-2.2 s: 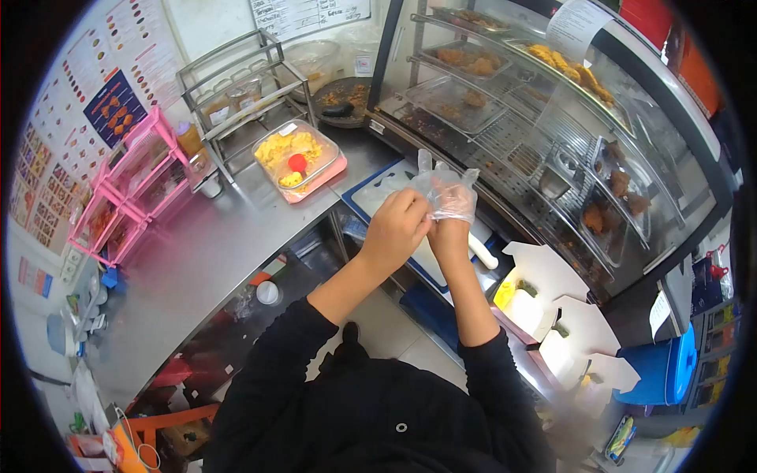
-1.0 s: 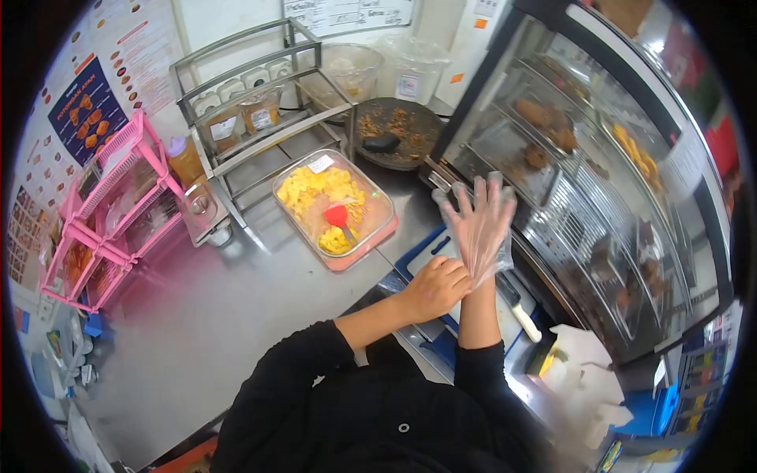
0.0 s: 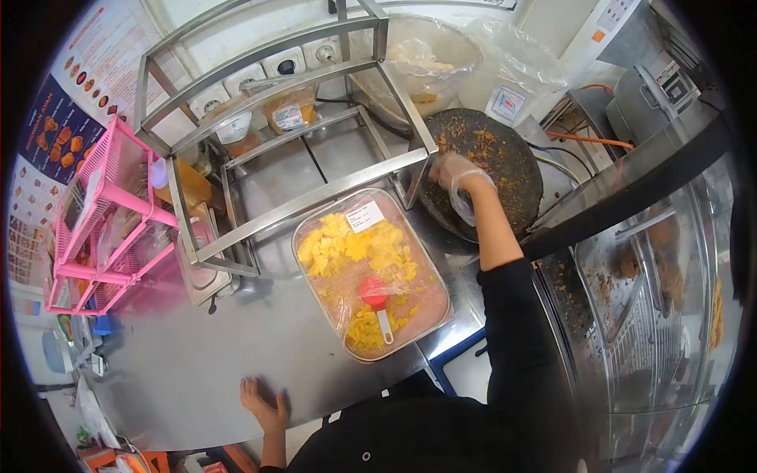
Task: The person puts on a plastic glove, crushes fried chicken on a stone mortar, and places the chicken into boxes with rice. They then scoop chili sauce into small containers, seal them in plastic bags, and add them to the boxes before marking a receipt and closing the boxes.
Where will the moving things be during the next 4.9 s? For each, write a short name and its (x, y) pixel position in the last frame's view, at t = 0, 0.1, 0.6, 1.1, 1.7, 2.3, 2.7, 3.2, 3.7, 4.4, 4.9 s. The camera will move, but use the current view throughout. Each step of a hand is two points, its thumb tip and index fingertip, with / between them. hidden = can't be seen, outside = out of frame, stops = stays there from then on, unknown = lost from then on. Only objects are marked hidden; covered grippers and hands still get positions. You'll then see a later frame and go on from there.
black stone pestle: (442, 175) (451, 158) (450, 205) (489, 361) hidden hidden hidden hidden hidden hidden hidden
right hand: (445, 167)/(439, 164) (445, 163)/(440, 160) (446, 190)/(451, 183) (496, 375)/(487, 352) (482, 199)/(483, 198) (446, 175)/(443, 174) (442, 167)/(449, 162) (454, 155)/(453, 151) (458, 160)/(452, 153) (485, 177)/(485, 177) (499, 153)/(501, 154)

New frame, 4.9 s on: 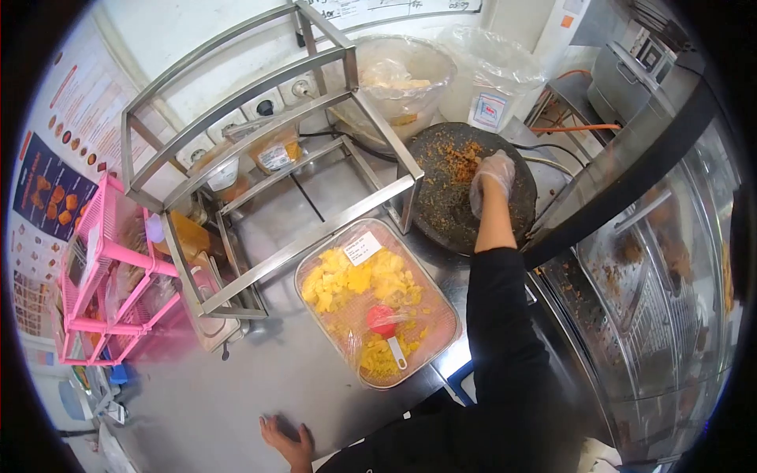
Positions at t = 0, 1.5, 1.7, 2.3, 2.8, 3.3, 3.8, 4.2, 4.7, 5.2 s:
black stone pestle: hidden hidden hidden hidden hidden hidden hidden hidden (527, 405) (509, 353)
right hand: (487, 160)/(489, 160) (456, 163)/(454, 161) (450, 160)/(447, 157) (435, 159)/(429, 145) (437, 158)/(428, 142) (468, 213)/(468, 211) (478, 184)/(481, 181) (486, 188)/(495, 182) (533, 319)/(530, 307) (504, 364)/(511, 334)

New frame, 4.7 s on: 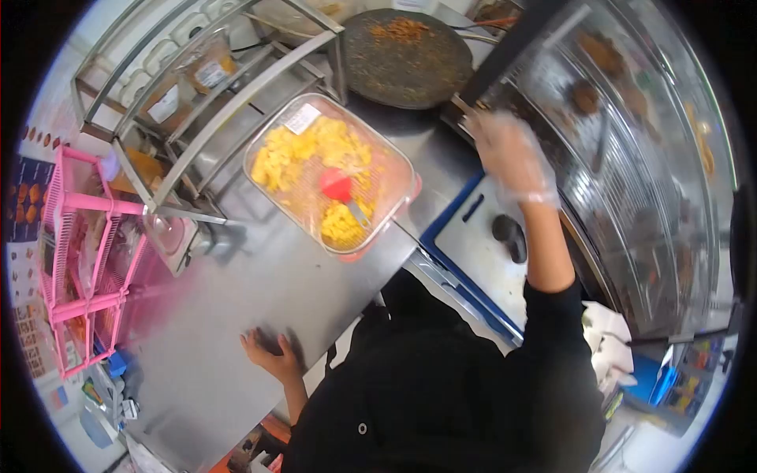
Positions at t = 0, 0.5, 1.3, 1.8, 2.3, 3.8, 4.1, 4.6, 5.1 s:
black stone pestle: (510, 236) (473, 183) (415, 72) (415, 72) (415, 72) (409, 52) (385, 4) (362, 44) (365, 7)
fried chicken piece: (597, 51) (597, 51) (597, 51) (597, 51) (594, 46) (356, 53) stops
sliding glass cabinet door: (576, 130) (576, 130) (601, 92) (679, 221) hidden (675, 212) stops
left hand: (279, 336)/(252, 333) (282, 336)/(253, 333) (283, 339)/(254, 337) (277, 344)/(252, 341) (633, 329)/(667, 333) (284, 342)/(269, 337) stops
right hand: (485, 135)/(479, 127) (472, 204)/(470, 166) (556, 41)/(555, 35) (659, 154)/(659, 161) (587, 41)/(586, 40) (409, 57)/(421, 52) (388, 12)/(409, 6) (368, 37)/(384, 35) (387, 20)/(398, 9)

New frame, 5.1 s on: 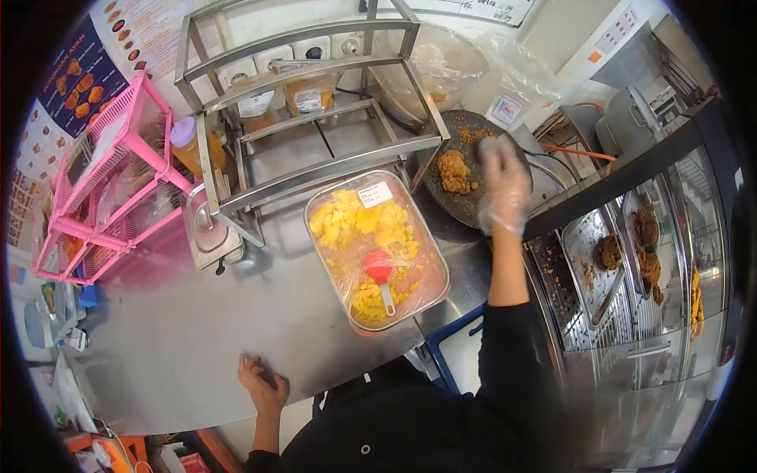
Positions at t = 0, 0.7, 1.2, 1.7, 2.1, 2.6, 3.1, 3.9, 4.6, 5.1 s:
black stone pestle: (490, 151) (461, 162) (482, 145) (507, 204) stops
fried chicken piece: (454, 171) (454, 171) (454, 171) (454, 171) (457, 156) (451, 158) (472, 170) outside outside (546, 472)
left hand: (274, 376)/(262, 369) (274, 380)/(263, 374) (274, 375)/(263, 366) (271, 378)/(260, 370) (271, 378)/(261, 370) (271, 377)/(262, 369) (272, 378)/(261, 369) (387, 403)/(391, 388) (524, 468)/(539, 462) (521, 465)/(544, 454)
right hand: (489, 152)/(500, 141) (459, 155)/(475, 154) (484, 138)/(494, 147) (490, 178)/(492, 181) (443, 155)/(470, 143) (435, 162)/(445, 143) (464, 140)/(460, 145) outside/(547, 469) outside/(557, 468) (538, 460)/(541, 457)

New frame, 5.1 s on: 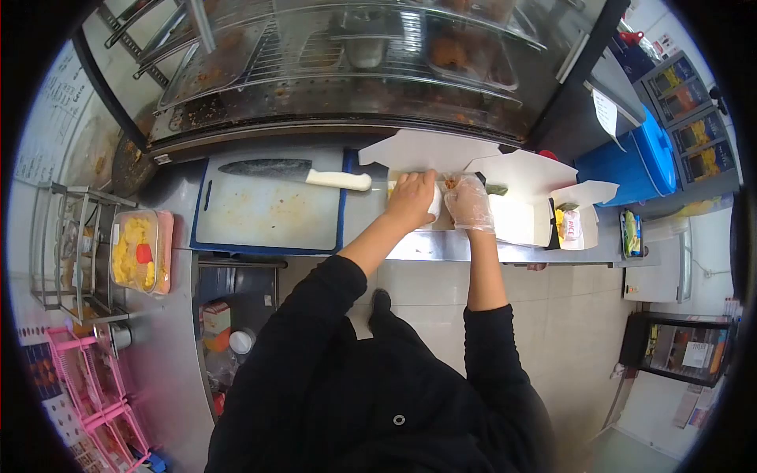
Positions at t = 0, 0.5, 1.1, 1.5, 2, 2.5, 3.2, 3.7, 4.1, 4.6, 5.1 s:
black stone pestle: (135, 150) (135, 150) (135, 150) (135, 150) (135, 150) (137, 147) (135, 152) (125, 163) (90, 154) (109, 177) (91, 167)
fried chicken piece: (201, 12) (201, 12) (214, 9) (169, 17) (136, 170) stops
left hand: (432, 217)/(435, 178) (215, 307)/(189, 281) (178, 358)/(159, 365) stops
right hand: (449, 189)/(454, 184) (336, 157)/(348, 161) (201, 15)/(210, 11) (155, 28)/(165, 15) (125, 168)/(128, 163) (136, 148)/(141, 138) (132, 157)/(138, 142) (122, 162)/(130, 150) (91, 157)/(101, 144) (110, 179)/(118, 165) (91, 167)/(101, 152)

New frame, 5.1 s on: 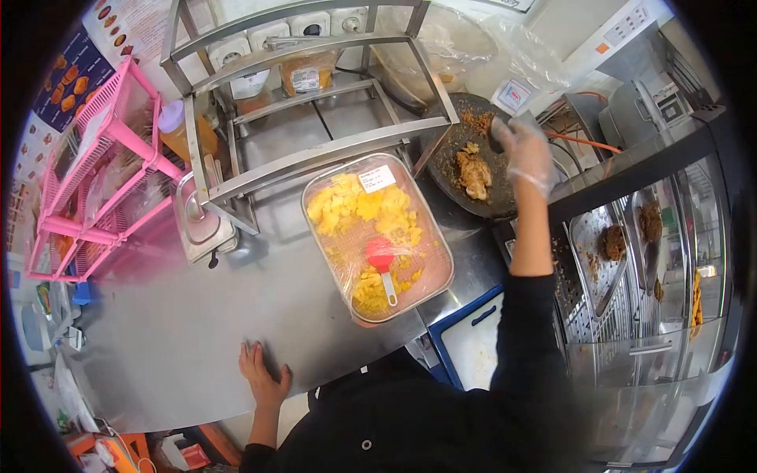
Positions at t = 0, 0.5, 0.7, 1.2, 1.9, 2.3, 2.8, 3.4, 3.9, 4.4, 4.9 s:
black stone pestle: (502, 135) (480, 152) (506, 151) (511, 179) (511, 179) (511, 179) (511, 179) (511, 179) (511, 179) hidden hidden
fried chicken piece: (474, 174) (474, 174) (474, 174) (474, 174) (474, 174) (474, 174) (468, 171) (478, 170) (465, 172) (514, 150) (548, 404)
right hand: (495, 126)/(510, 134) (475, 140)/(491, 144) (505, 150)/(515, 144) (422, 223)/(416, 215) (479, 143)/(479, 140) (477, 152)/(484, 147) (462, 164)/(481, 151) (487, 140)/(487, 150) (461, 168)/(465, 162) (533, 129)/(515, 127) (555, 409)/(553, 394)

